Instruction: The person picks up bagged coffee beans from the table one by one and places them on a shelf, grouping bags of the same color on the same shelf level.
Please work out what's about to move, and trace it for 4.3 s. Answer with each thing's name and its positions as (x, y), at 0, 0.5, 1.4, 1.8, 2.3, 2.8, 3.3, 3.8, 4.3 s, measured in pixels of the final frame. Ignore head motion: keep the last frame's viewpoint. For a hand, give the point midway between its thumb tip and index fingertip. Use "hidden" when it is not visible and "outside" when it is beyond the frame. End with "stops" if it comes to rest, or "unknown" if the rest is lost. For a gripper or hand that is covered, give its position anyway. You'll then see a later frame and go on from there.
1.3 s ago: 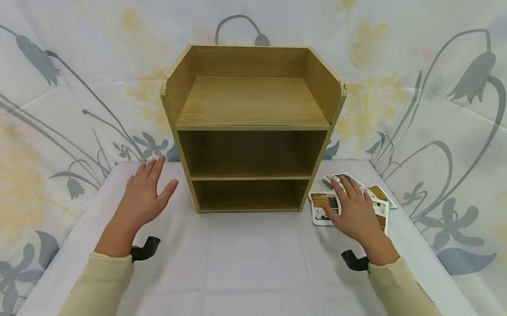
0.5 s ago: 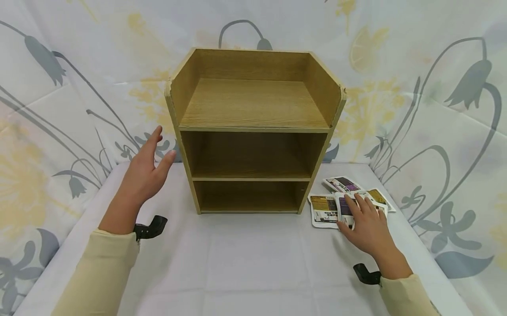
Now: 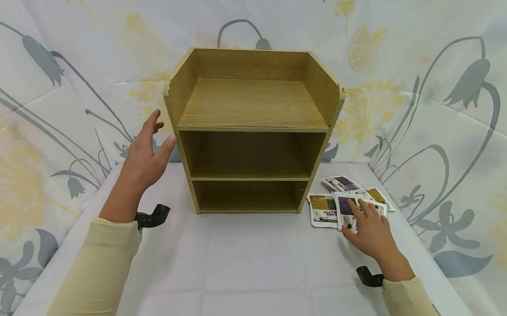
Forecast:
brown and yellow coffee bag: (372, 214) (369, 218) (368, 218) (370, 214) (366, 208) (361, 198) (354, 187) (352, 180) (354, 174)
left hand: (170, 123) (171, 111) (180, 100) (181, 100) (186, 99) stops
right hand: (347, 214) (353, 220) (358, 221) (363, 215) (372, 208) (367, 200) (363, 190) (364, 183) (361, 172)

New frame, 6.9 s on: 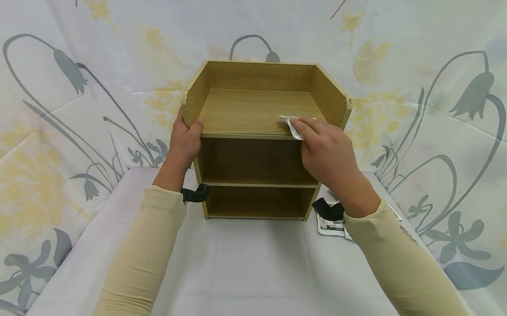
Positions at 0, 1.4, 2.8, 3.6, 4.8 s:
brown and yellow coffee bag: (295, 126) (291, 113) (295, 114) stops
right hand: (302, 128) (285, 116) (306, 150) (322, 185) (325, 212)

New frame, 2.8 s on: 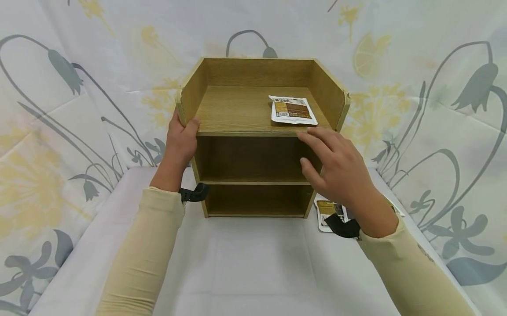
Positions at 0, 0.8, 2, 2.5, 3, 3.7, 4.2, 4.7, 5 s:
yellow coffee bag: (330, 215) (330, 215) (330, 215) (330, 215) (328, 214) (328, 212) (327, 204) (328, 199) (327, 199)
right hand: (303, 147) (321, 182) (325, 209) (323, 215) (325, 218) (321, 218) (322, 210) (333, 198) (337, 193)

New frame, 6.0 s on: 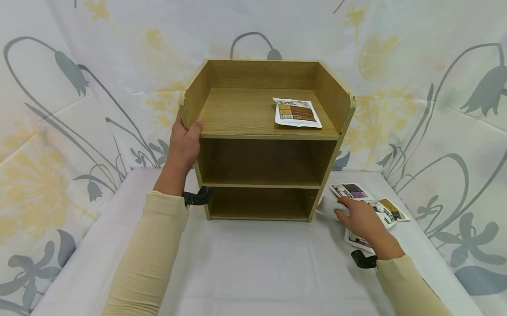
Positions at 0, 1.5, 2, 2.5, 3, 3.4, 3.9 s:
yellow coffee bag: (330, 206) (347, 201) (347, 199) (343, 191) (338, 180) (331, 172) (324, 163)
right hand: (337, 206) (355, 200) (356, 197) (355, 189) (353, 181) (347, 173) (339, 164)

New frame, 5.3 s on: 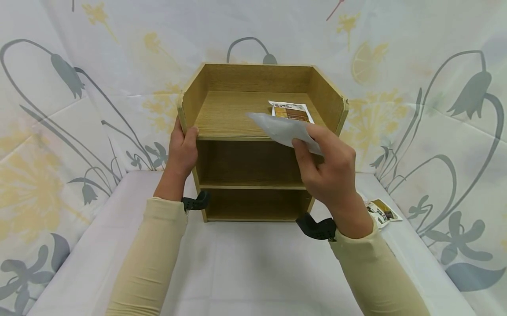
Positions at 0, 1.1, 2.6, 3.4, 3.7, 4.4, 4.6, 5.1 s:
yellow coffee bag: (284, 132) (237, 131) (228, 121) (226, 116) stops
right hand: (298, 134) (248, 136) (227, 129) (226, 125) (226, 124) (241, 146) (247, 152) (266, 162)

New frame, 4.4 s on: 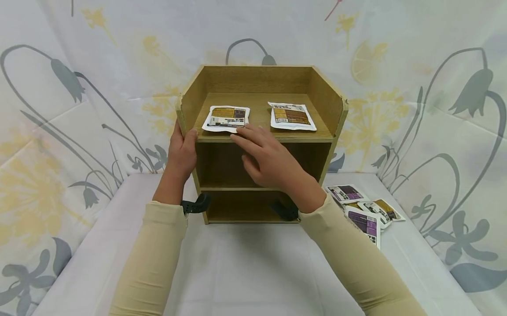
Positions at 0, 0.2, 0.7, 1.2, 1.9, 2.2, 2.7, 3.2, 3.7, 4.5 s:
right hand: (240, 147) (246, 154) (266, 163) (285, 176) (305, 188) (313, 192) (323, 200) (328, 210) (333, 220) (342, 226)

